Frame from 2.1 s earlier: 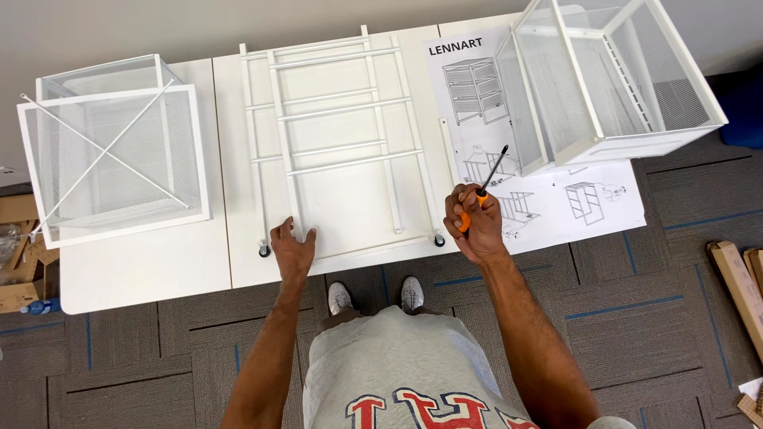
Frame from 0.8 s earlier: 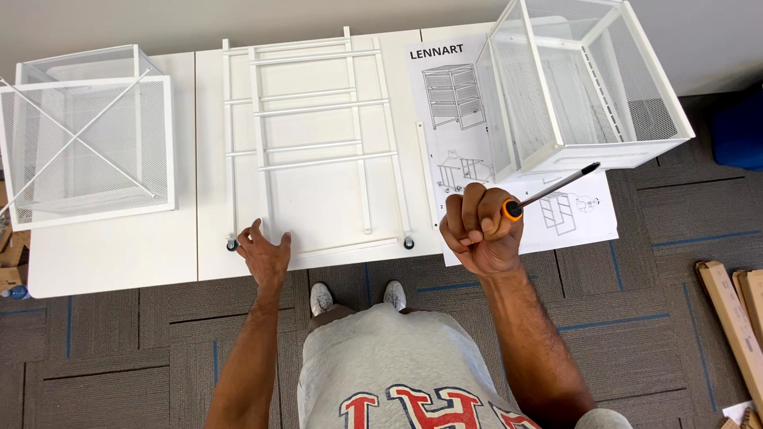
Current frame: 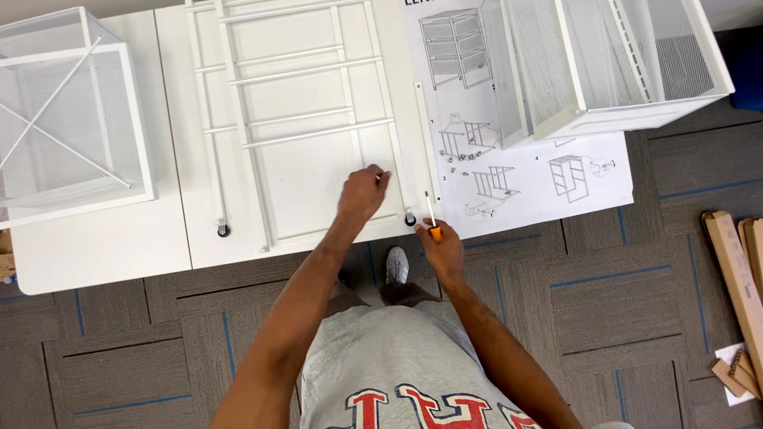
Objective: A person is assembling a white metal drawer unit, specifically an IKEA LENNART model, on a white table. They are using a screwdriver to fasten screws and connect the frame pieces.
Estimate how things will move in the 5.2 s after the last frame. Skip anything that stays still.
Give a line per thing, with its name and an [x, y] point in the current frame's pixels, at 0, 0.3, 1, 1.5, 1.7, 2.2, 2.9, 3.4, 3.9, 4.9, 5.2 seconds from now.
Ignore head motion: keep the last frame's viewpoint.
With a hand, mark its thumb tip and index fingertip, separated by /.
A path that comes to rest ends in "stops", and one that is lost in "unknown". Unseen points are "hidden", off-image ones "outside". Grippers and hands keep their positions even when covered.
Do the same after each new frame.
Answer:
orange-handled screwdriver: [433, 222] [420, 217] [428, 223] [423, 217] [424, 220] [445, 233] [491, 162] [441, 209] [275, 254] [238, 232] [246, 234]
black caster wheel: [410, 219] [410, 217] [411, 223] [410, 224] [411, 225] [429, 233] [475, 171] stops
left hand: [389, 174]/[384, 177] [408, 179]/[394, 194] [410, 186]/[405, 186] [409, 183]/[406, 187] [410, 182]/[406, 188] [401, 172]/[398, 177] [407, 181]/[393, 183] [341, 177]/[334, 189] [202, 207]/[203, 208] [232, 202]/[235, 211] [236, 202]/[240, 212]
right hand: [414, 226]/[423, 224] [403, 222]/[416, 217] [411, 218]/[410, 221] [412, 219]/[407, 219] [411, 218]/[407, 221] [426, 232]/[427, 232] [474, 170]/[483, 170] [425, 201]/[426, 222] [251, 258]/[260, 257] [215, 230]/[223, 234] [220, 232]/[232, 235]

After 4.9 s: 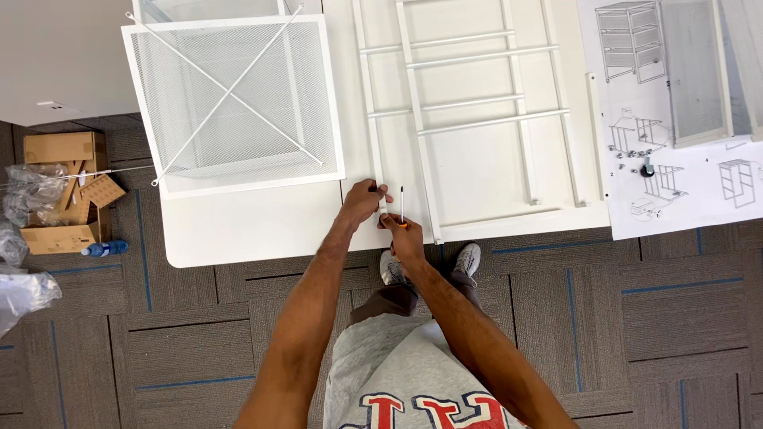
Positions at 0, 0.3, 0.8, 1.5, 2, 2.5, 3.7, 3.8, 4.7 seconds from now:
orange-handled screwdriver: [402, 217] [404, 219] [404, 221] [403, 220] [402, 223] [404, 225] [420, 270] [434, 265] [690, 174]
black caster wheel: [383, 220] [385, 222] [385, 223] [385, 219] [384, 225] [387, 226] [402, 266] [414, 260] [663, 179]
right hand: [382, 213]/[381, 219] [382, 216]/[385, 220] [384, 218]/[387, 220] [381, 213]/[383, 217] [384, 219]/[387, 222] [385, 220]/[385, 224] [395, 263]/[398, 267] [409, 260]/[412, 258] [663, 174]/[671, 176]

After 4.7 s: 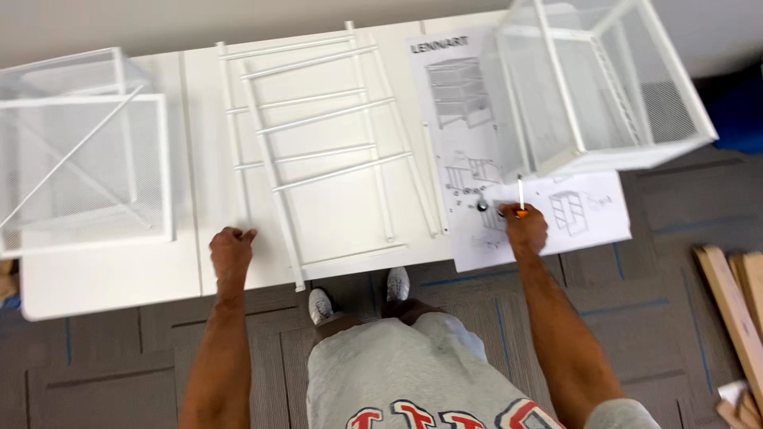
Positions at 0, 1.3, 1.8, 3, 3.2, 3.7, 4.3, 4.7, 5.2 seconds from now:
orange-handled screwdriver: [521, 205] [409, 198] [394, 189] [390, 179] [431, 184] [439, 189] [436, 187] [390, 186] [355, 200]
white ladder-like side frame: [337, 155] [322, 148] [308, 134] [296, 134] stops
flat white metal bar: [354, 255] [354, 255] [354, 255] [354, 255] [354, 255] [347, 257] [349, 251] [317, 202] [318, 184]
flat white metal bar: [436, 178] [436, 178] [436, 178] [436, 178] [436, 178] [431, 176] [414, 166] [367, 164] [327, 180]
left hand: [254, 233]/[241, 236] [262, 214]/[264, 214] [249, 207]/[238, 201] [243, 207]/[222, 195] [238, 209]/[217, 192] [334, 257]/[333, 245] [335, 257]/[334, 253] [319, 211]/[318, 208] [328, 194]/[328, 191]
right hand: [499, 207]/[509, 208] [400, 199]/[411, 190] [383, 190]/[399, 188] [376, 175]/[390, 172] [423, 186]/[433, 181] [433, 197]/[443, 192] [421, 187]/[428, 184] [368, 185]/[373, 183] [325, 204]/[335, 200]

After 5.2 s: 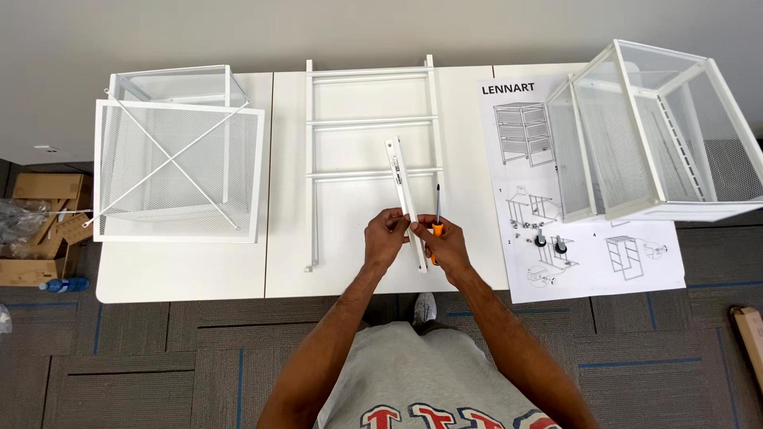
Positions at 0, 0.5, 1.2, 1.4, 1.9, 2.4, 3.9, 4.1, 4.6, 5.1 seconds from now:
orange-handled screwdriver: [438, 224] [442, 225] [475, 214] [486, 206] [476, 197] [475, 196] [482, 196] [478, 194] stops
flat white metal bar: [403, 205] [417, 202] [456, 192] [471, 186] [460, 179] stops
flat white metal bar: [411, 203] [421, 204] [457, 193] [470, 186] [460, 181] stops
left hand: [409, 216]/[407, 213] [419, 217]/[418, 211] [457, 203]/[444, 199] [434, 214]/[426, 208] [396, 243]/[394, 239] [398, 245]/[394, 241] [388, 254]/[384, 248] [387, 255]/[383, 249] [380, 254]/[380, 248] [324, 242]/[302, 223]
right hand: [411, 224]/[416, 222] [417, 227]/[426, 222] [452, 213]/[455, 218] [464, 201]/[468, 210] [457, 197]/[462, 207] [457, 201]/[466, 206] [479, 203]/[487, 196] [475, 202]/[482, 193] [477, 200]/[484, 192] [436, 219]/[449, 203]

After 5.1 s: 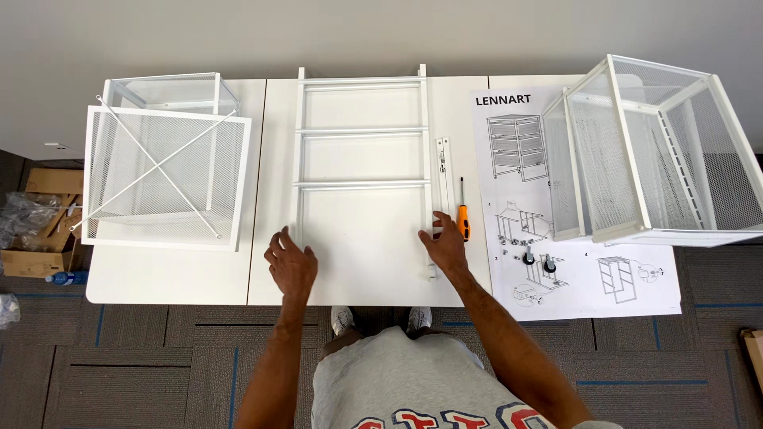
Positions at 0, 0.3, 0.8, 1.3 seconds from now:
left hand: [306, 251]/[286, 231] [294, 261]/[286, 245] [299, 266]/[287, 249] [300, 274]/[286, 254]
right hand: [421, 231]/[435, 214] [423, 242]/[431, 222] [422, 242]/[434, 226] [420, 253]/[429, 235]

